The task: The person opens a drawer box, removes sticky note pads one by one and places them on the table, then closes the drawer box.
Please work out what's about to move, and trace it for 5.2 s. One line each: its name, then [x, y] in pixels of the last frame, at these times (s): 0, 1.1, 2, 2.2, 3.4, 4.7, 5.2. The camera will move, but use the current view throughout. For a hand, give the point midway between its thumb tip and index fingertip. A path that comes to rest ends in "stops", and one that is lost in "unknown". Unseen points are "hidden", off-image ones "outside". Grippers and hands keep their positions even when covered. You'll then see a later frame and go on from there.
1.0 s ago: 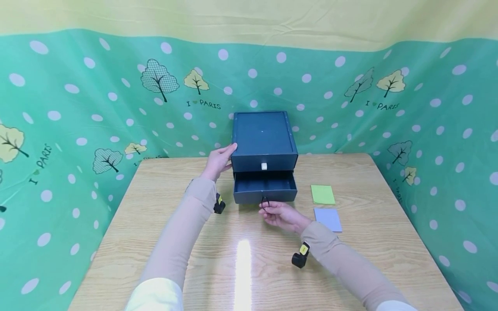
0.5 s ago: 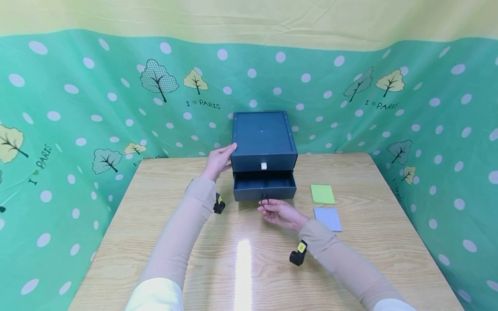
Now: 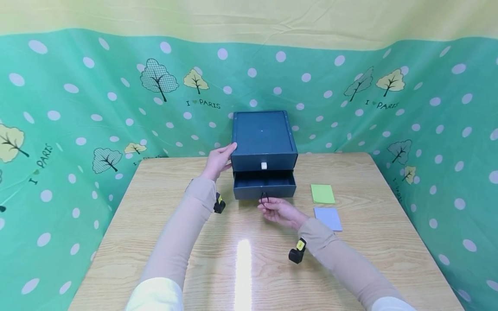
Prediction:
dark blue drawer with black loop handle: [265, 187] [264, 184] [264, 181] [264, 181] [263, 178] stops
right hand: [258, 204] [259, 200] [258, 194] [258, 194] [257, 190] stops

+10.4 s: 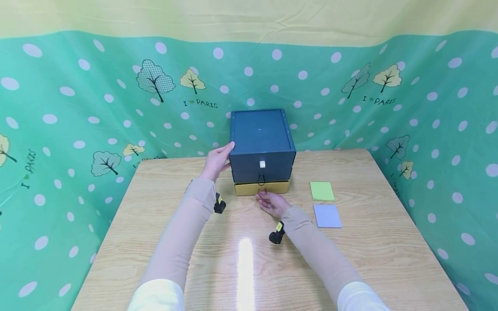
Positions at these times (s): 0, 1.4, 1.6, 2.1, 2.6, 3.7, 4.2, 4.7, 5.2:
yellow drawer with black loop handle: [261, 188] [262, 190] [262, 191] [263, 193] [263, 194] [263, 196] [264, 198] stops
right hand: [257, 195] [258, 202] [258, 204] [258, 206] [259, 209] [260, 215] [261, 218] [260, 223] [260, 227]

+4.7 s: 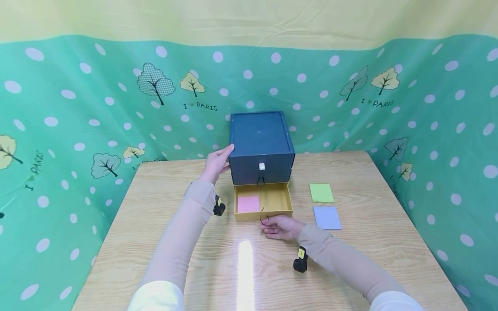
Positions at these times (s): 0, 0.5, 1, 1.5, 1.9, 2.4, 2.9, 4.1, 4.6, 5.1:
yellow drawer with black loop handle: [263, 201] [263, 203] [263, 205] [263, 207] [264, 208] [265, 209] [265, 210] [266, 214] stops
right hand: [259, 225] [259, 229] [259, 234] [260, 239] [261, 243] [262, 247] [262, 248] [264, 257] [265, 260] [268, 265]

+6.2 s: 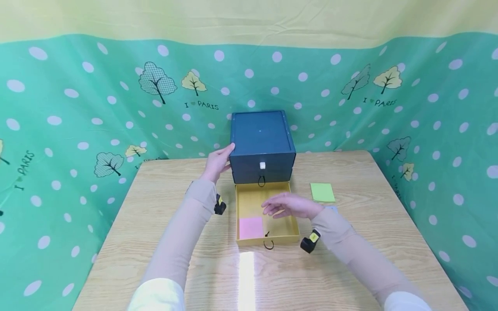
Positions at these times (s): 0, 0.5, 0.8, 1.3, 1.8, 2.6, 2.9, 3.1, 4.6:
right hand: [263, 207] [254, 202] [250, 204] [251, 212] [250, 219] [254, 224] [255, 225] [255, 226] [253, 218]

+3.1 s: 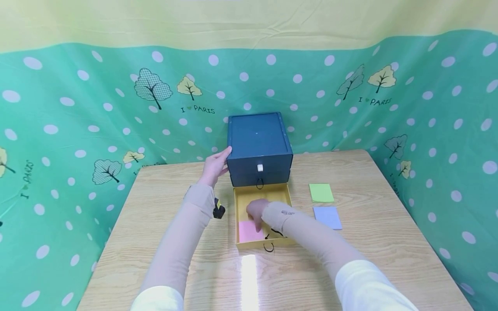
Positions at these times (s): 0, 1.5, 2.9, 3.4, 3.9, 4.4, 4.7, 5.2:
pink sticky note pad: [251, 231] [250, 227] [248, 215] [250, 213] [253, 213] [259, 211] [264, 211] [272, 212]
right hand: [254, 229] [252, 220] [253, 206] [255, 204] [258, 204] [265, 201] [270, 202] [278, 202]

